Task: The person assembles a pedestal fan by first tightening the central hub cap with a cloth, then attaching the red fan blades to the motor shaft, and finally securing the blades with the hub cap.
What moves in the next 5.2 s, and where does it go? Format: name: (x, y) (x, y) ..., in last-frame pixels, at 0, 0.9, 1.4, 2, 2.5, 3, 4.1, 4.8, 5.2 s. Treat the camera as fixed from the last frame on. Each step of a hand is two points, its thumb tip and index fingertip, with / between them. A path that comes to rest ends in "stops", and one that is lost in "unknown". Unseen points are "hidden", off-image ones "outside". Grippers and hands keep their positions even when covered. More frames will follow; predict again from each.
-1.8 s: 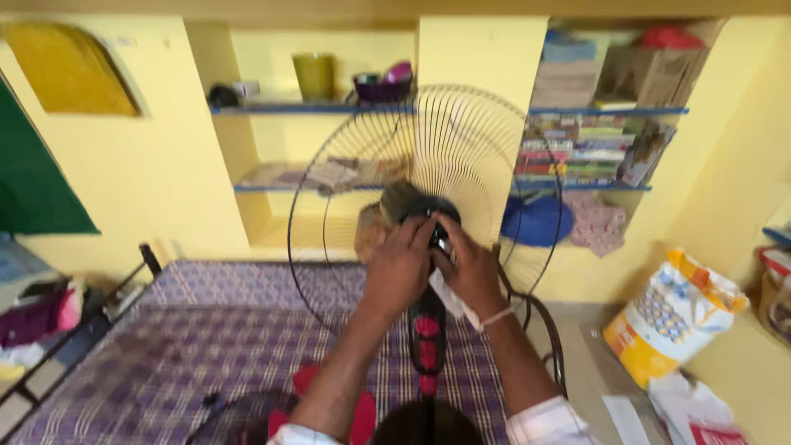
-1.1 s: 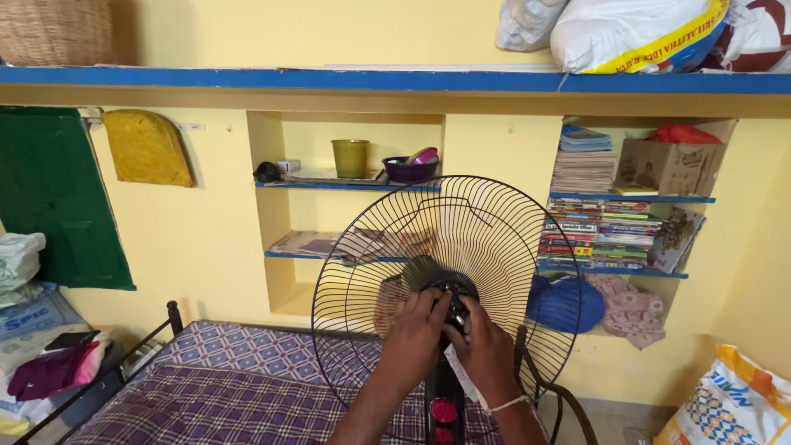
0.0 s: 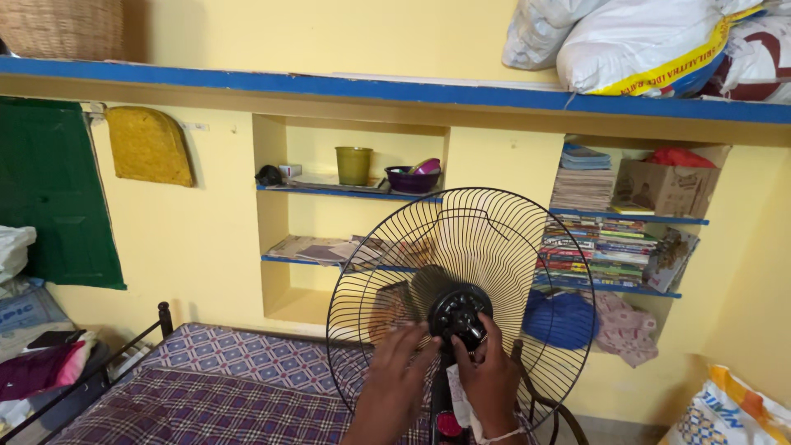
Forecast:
pale pink cloth: (460, 398) outside outside outside outside outside outside outside outside
left hand: (420, 369)/(432, 339) (303, 442)/(317, 441) outside outside outside outside outside outside outside
right hand: (455, 341)/(482, 314) outside outside outside outside outside outside outside outside

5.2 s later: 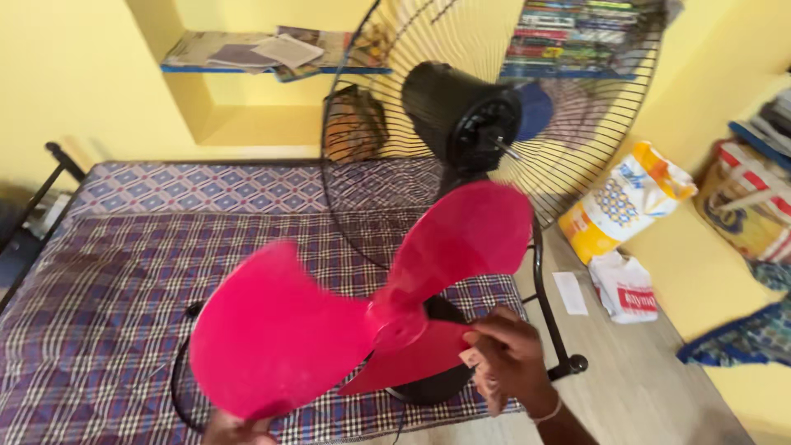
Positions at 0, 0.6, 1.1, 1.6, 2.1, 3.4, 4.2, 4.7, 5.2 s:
red three-blade fan propeller: (395, 324) (476, 297) (510, 282) (500, 244) (548, 285) (656, 320) (620, 326) (630, 350) (626, 345)
pale pink cloth: (483, 375) (554, 384) (629, 366) (573, 339) (716, 295) (771, 381) (767, 352) (755, 293) (721, 290)
left hand: (276, 405)/(271, 368) (443, 336)/(439, 305) (550, 320)/(528, 281) (548, 274)/(535, 249) (564, 322)/(537, 257) (656, 323)/(705, 291) (616, 331)/(665, 313) (628, 353)/(678, 351) (626, 346)/(671, 345)
right hand: (473, 338)/(474, 326) (545, 339)/(547, 334) (650, 314)/(675, 320) (554, 362)/(565, 347) (726, 282)/(740, 279) (701, 370)/(719, 347) (733, 368)/(746, 347) (705, 316)/(711, 287) (691, 318)/(681, 289)

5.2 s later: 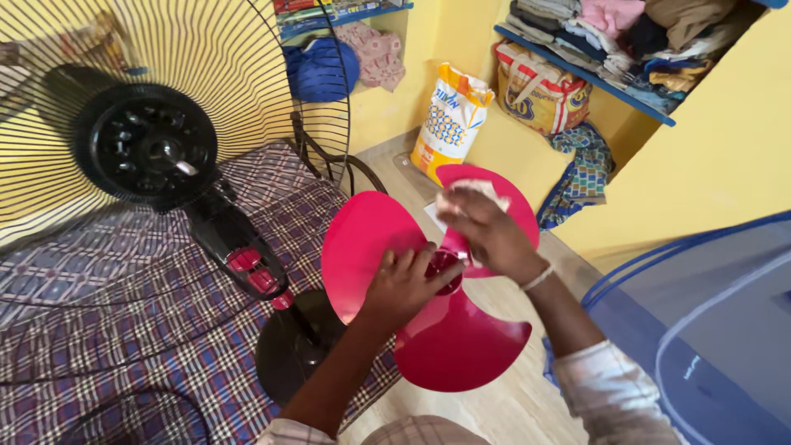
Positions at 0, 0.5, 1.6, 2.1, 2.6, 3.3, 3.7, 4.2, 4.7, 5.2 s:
red three-blade fan propeller: (441, 271) (435, 252) (441, 247) (432, 242) (306, 197) (189, 150) (170, 140) (166, 144) (353, 238) (455, 253)
pale pink cloth: (476, 194) (509, 269) (553, 341) (490, 299) (396, 259) (316, 222) (302, 213) (304, 210) (321, 193) (355, 215)
left hand: (431, 278)/(461, 260) (418, 262)/(443, 224) (403, 253)/(408, 228) (414, 275)/(402, 251) (297, 277)/(281, 252) (40, 279)/(18, 274) (28, 274)/(4, 272) (21, 290)/outside (305, 438)/(272, 432) (465, 368)/(481, 365)
right hand: (467, 228)/(446, 209) (467, 289)/(458, 269) (530, 315)/(527, 312) (487, 265)/(484, 240) (373, 233)/(370, 227) (284, 187)/(288, 186) (271, 179)/(274, 180) (272, 176)/(269, 173) (332, 210)/(323, 191) (430, 265)/(420, 235)

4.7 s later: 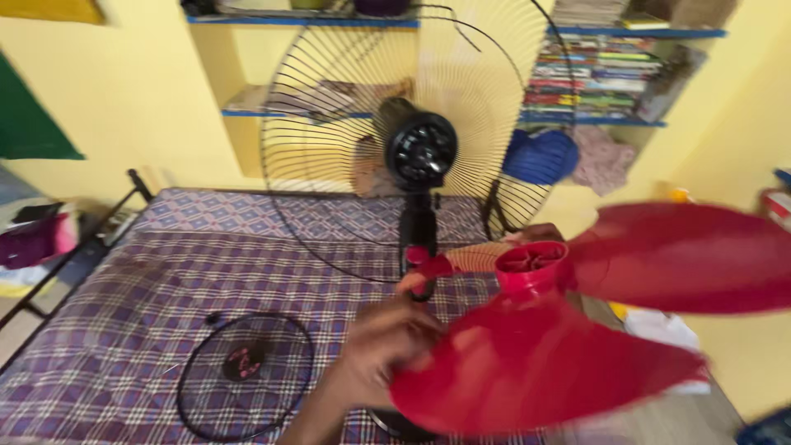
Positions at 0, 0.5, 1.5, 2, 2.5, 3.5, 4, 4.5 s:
red three-blade fan propeller: (533, 274) (624, 337) (603, 336) (536, 289) (514, 278) (480, 237) (485, 207) (482, 193)
pale pink cloth: (513, 237) (534, 265) (548, 304) (558, 330) (530, 313) (510, 264) (525, 250) (502, 229)
left hand: (441, 379)/(424, 358) (594, 429)/(616, 428) (579, 397)/(579, 356) (525, 335)/(525, 309) (495, 327)/(496, 300) (451, 258)/(463, 245) (455, 240)/(461, 228) (455, 218)/(458, 198)
right hand: (515, 254)/(514, 237) (586, 343)/(587, 314) (559, 356)/(609, 313) (522, 319)/(577, 282) (508, 311)/(528, 270) (505, 259)/(458, 248) (491, 241)/(528, 201) (460, 219)/(503, 156)

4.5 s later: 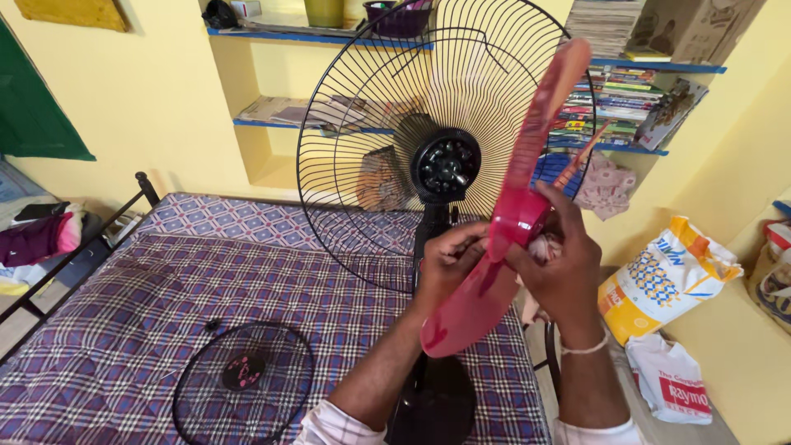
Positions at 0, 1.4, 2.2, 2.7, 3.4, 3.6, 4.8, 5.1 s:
red three-blade fan propeller: (519, 220) (591, 239) (583, 237) (527, 200) (478, 186) (476, 183) (475, 179) (492, 195)
pale pink cloth: (541, 257) (515, 259) (545, 284) (548, 240) (502, 220) (497, 216) (486, 209) (504, 222)
left hand: (487, 243)/(492, 223) (368, 251)/(350, 253) (384, 263)/(389, 268) (369, 253)/(345, 243) (366, 243)/(322, 214) (361, 242)/(333, 214) (353, 246)/(342, 211) (352, 245)/(342, 211)
right hand: (499, 245)/(545, 186) (611, 281)/(581, 236) (577, 245)/(615, 219) (513, 232)/(555, 174) (464, 213)/(497, 158) (461, 211)/(492, 156) (449, 204)/(483, 150) (464, 218)/(503, 164)

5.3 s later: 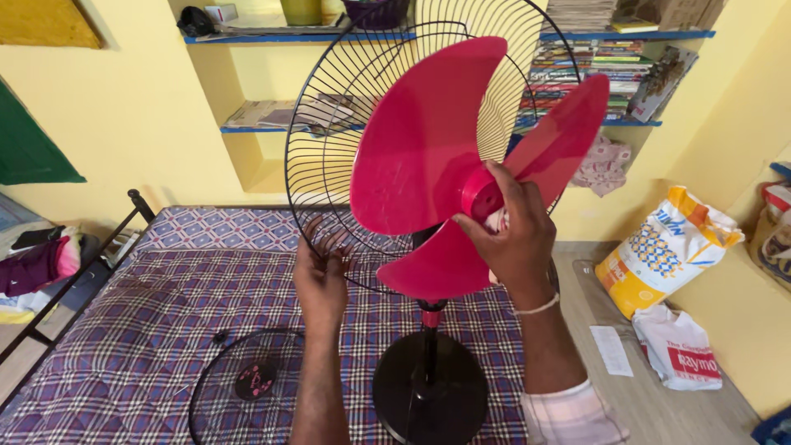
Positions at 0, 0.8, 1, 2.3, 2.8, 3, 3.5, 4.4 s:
red three-blade fan propeller: (480, 194) (468, 182) (468, 183) (458, 178) (455, 175) stops
pale pink cloth: (497, 222) (487, 212) (486, 212) (475, 209) (471, 204) stops
left hand: (335, 256)/(320, 220) (338, 254)/(323, 219) (337, 255)/(323, 219) (337, 256)/(324, 218) (338, 255)/(325, 218) (338, 255)/(324, 219) (351, 257)/(334, 213) (353, 267)/(340, 214)
right hand: (456, 218)/(492, 162) (444, 210)/(477, 153) (442, 209)/(479, 152) (439, 206)/(466, 148) (434, 202)/(460, 144) (438, 203)/(457, 143) (432, 198)/(462, 143) (429, 194)/(460, 140)

